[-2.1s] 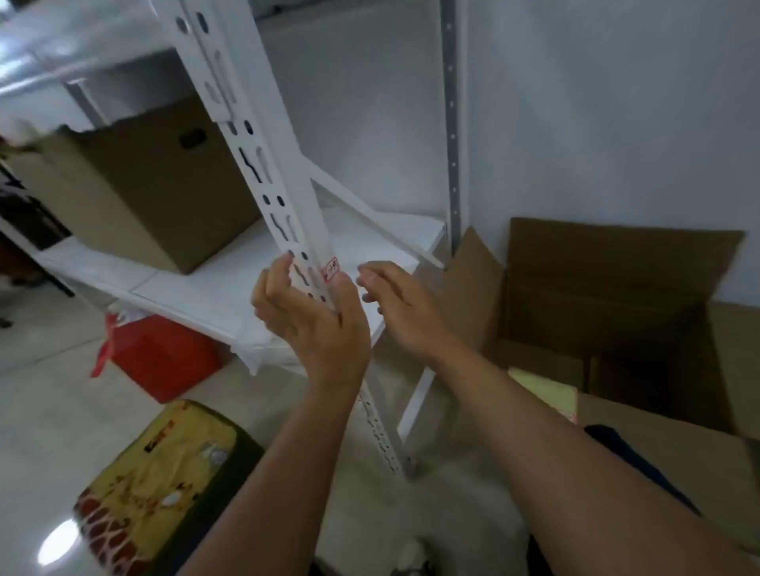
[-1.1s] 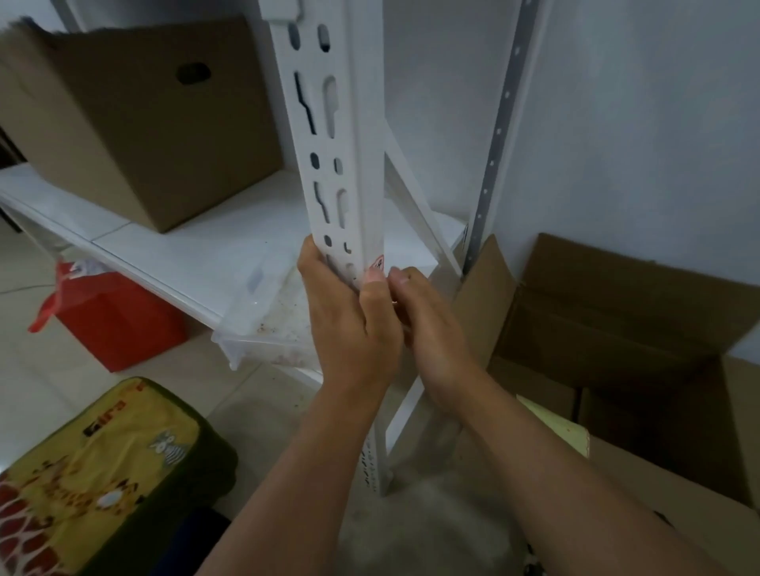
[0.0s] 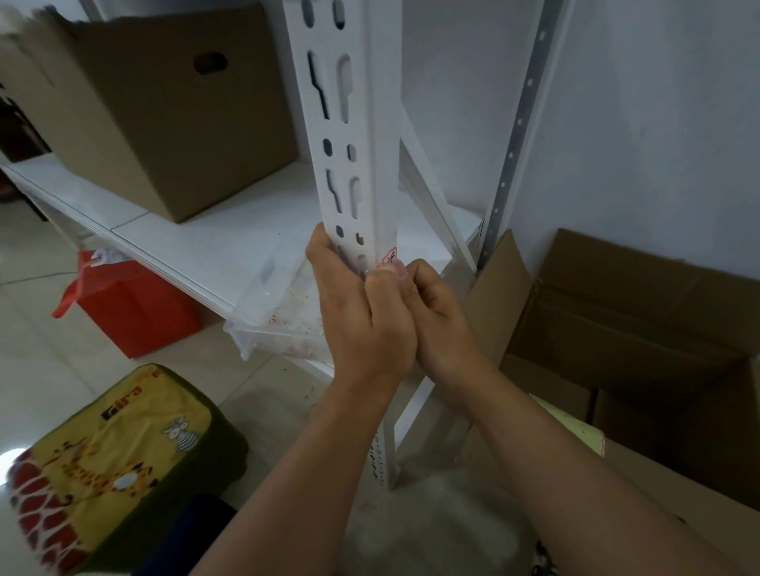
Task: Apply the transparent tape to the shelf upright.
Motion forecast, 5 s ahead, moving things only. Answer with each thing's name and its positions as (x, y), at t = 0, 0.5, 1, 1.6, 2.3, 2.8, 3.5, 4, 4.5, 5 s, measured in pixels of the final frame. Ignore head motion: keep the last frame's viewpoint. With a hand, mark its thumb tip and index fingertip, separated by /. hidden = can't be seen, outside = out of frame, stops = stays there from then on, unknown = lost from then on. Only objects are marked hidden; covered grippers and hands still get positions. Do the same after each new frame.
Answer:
left hand: (381, 264)/(362, 228) (386, 260)/(359, 228) (378, 251)/(352, 236) (386, 266)/(358, 223) (387, 271)/(336, 234) (358, 269)/(360, 259) (305, 278)/(293, 334) (311, 295)/(310, 307) (321, 265)/(321, 263) (347, 261)/(364, 238)
right hand: (389, 263)/(383, 290) (390, 262)/(386, 292) (387, 258)/(382, 294) (386, 257)/(383, 295) (385, 259)/(380, 294) (384, 260)/(380, 295) (388, 271)/(376, 296) (389, 275)/(378, 299) (385, 289)/(369, 298) (392, 284)/(390, 297)

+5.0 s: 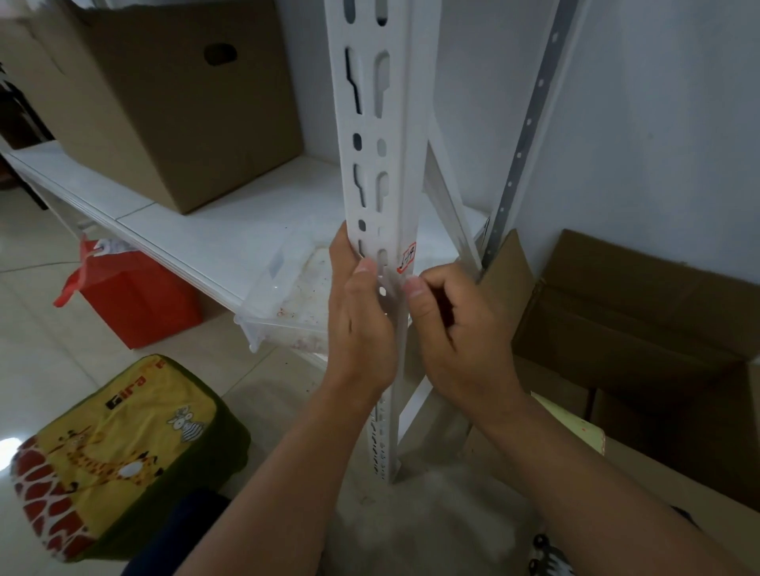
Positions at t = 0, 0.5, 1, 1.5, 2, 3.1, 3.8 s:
right hand: (412, 278)/(408, 291) (405, 269)/(401, 284) (401, 269)/(397, 285) (405, 265)/(399, 284) (411, 265)/(404, 293) (398, 267)/(399, 296) (401, 272)/(399, 302)

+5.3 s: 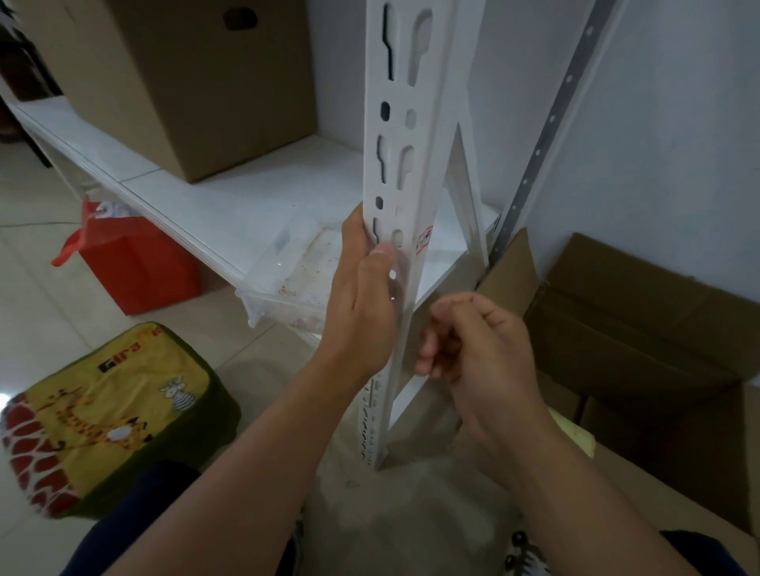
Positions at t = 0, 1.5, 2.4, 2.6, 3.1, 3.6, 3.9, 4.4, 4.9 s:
left hand: (384, 240)/(402, 204) (436, 286)/(440, 285) (456, 325)/(455, 319) (451, 328)/(454, 328) (447, 302)/(468, 311) (307, 224)/(297, 269) (333, 257)/(328, 266) (355, 204)/(421, 230) (352, 215)/(411, 242)
right hand: (433, 308)/(426, 327) (453, 286)/(448, 293) (462, 299)/(480, 286) (462, 299)/(474, 285) (477, 282)/(462, 291) (473, 276)/(434, 303) (442, 276)/(435, 272) (418, 265)/(421, 241) (416, 251)/(422, 241)

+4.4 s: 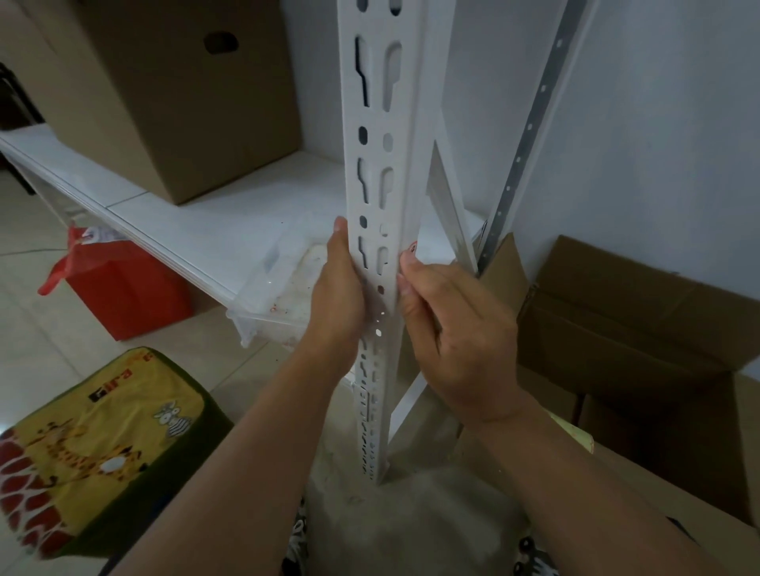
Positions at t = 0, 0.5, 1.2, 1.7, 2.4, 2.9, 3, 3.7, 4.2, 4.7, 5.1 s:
small red-and-white label scrap: hidden hidden hidden hidden hidden hidden hidden hidden (408, 266) (420, 264) (426, 277)
left hand: (340, 221)/(406, 244) (338, 232)/(397, 256) (341, 234)/(398, 252) (338, 236)/(393, 250) (343, 234)/(407, 254) (344, 235)/(402, 251) (342, 236)/(400, 250) (343, 236)/(403, 249) (340, 234)/(402, 256) (389, 272)/(386, 258) (411, 274)/(413, 270)
right hand: (405, 279)/(407, 255) (402, 266)/(408, 255) (402, 259)/(409, 263) (404, 267)/(409, 255) (404, 263)/(409, 260) (407, 267)/(408, 260) (415, 260)/(412, 254) (399, 257)/(412, 262) (416, 267)/(407, 274) (442, 284)/(417, 277) (444, 288)/(421, 288)

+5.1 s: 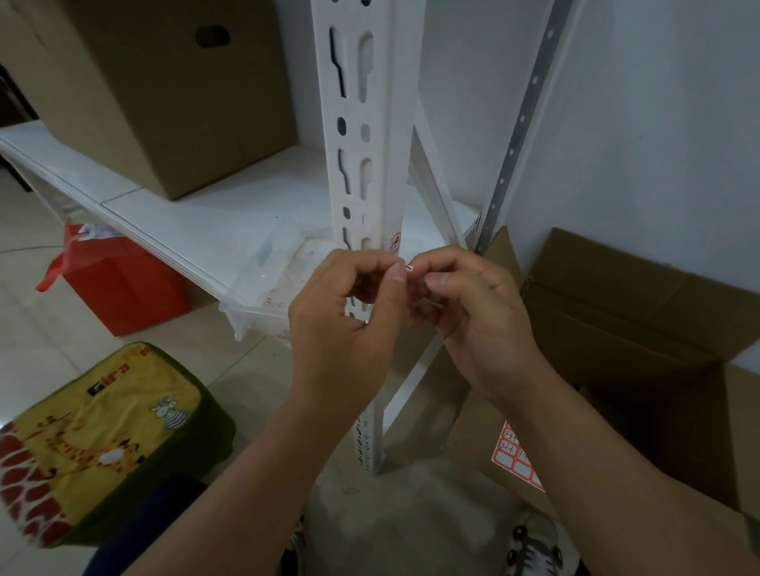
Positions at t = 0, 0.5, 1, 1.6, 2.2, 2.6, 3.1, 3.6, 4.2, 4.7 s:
left hand: (393, 264)/(396, 260) (398, 267)/(407, 253) (397, 270)/(415, 253) (359, 262)/(376, 307) (290, 235)/(309, 246) (319, 254)/(315, 262) (338, 274)/(328, 265) (323, 229)/(366, 252) (326, 226)/(384, 247) (324, 227)/(384, 247)
right hand: (426, 278)/(403, 278) (432, 278)/(427, 256) (427, 275)/(421, 257) (429, 270)/(429, 270) (416, 272)/(408, 275) (411, 276)/(405, 277) (386, 291)/(396, 258) (395, 284)/(394, 267) (391, 258)/(386, 267) (391, 260)/(384, 270)

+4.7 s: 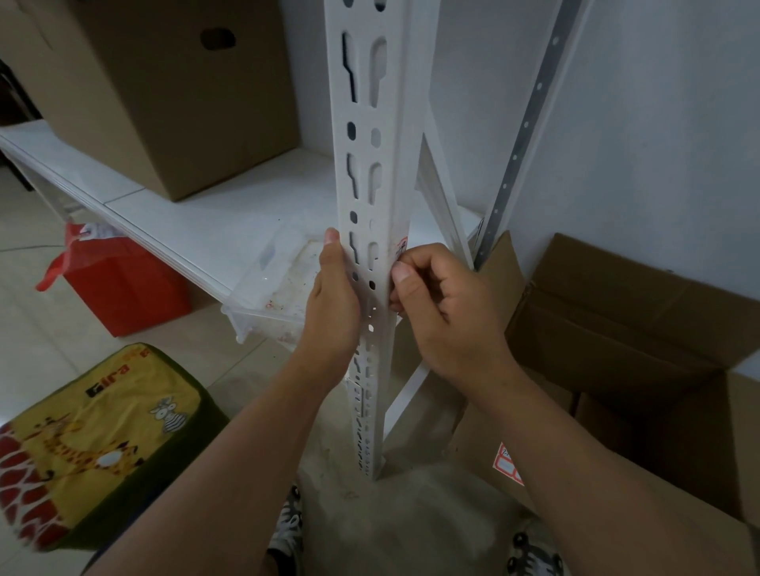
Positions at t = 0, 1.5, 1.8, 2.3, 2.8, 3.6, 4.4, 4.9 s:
small red-and-white label scrap: hidden hidden hidden hidden hidden (402, 261) (404, 260) (446, 270)
left hand: (330, 231)/(391, 252) (334, 235)/(393, 253) (336, 234)/(395, 263) (333, 234)/(393, 258) (333, 234)/(386, 275) (332, 232)/(392, 251) (335, 232)/(393, 254) (334, 248)/(326, 227)
right hand: (398, 265)/(390, 275) (402, 266)/(396, 295) (402, 259)/(396, 291) (402, 262)/(394, 290) (400, 265)/(395, 292) (403, 265)/(389, 279) (407, 263)/(396, 275) (441, 277)/(423, 286)

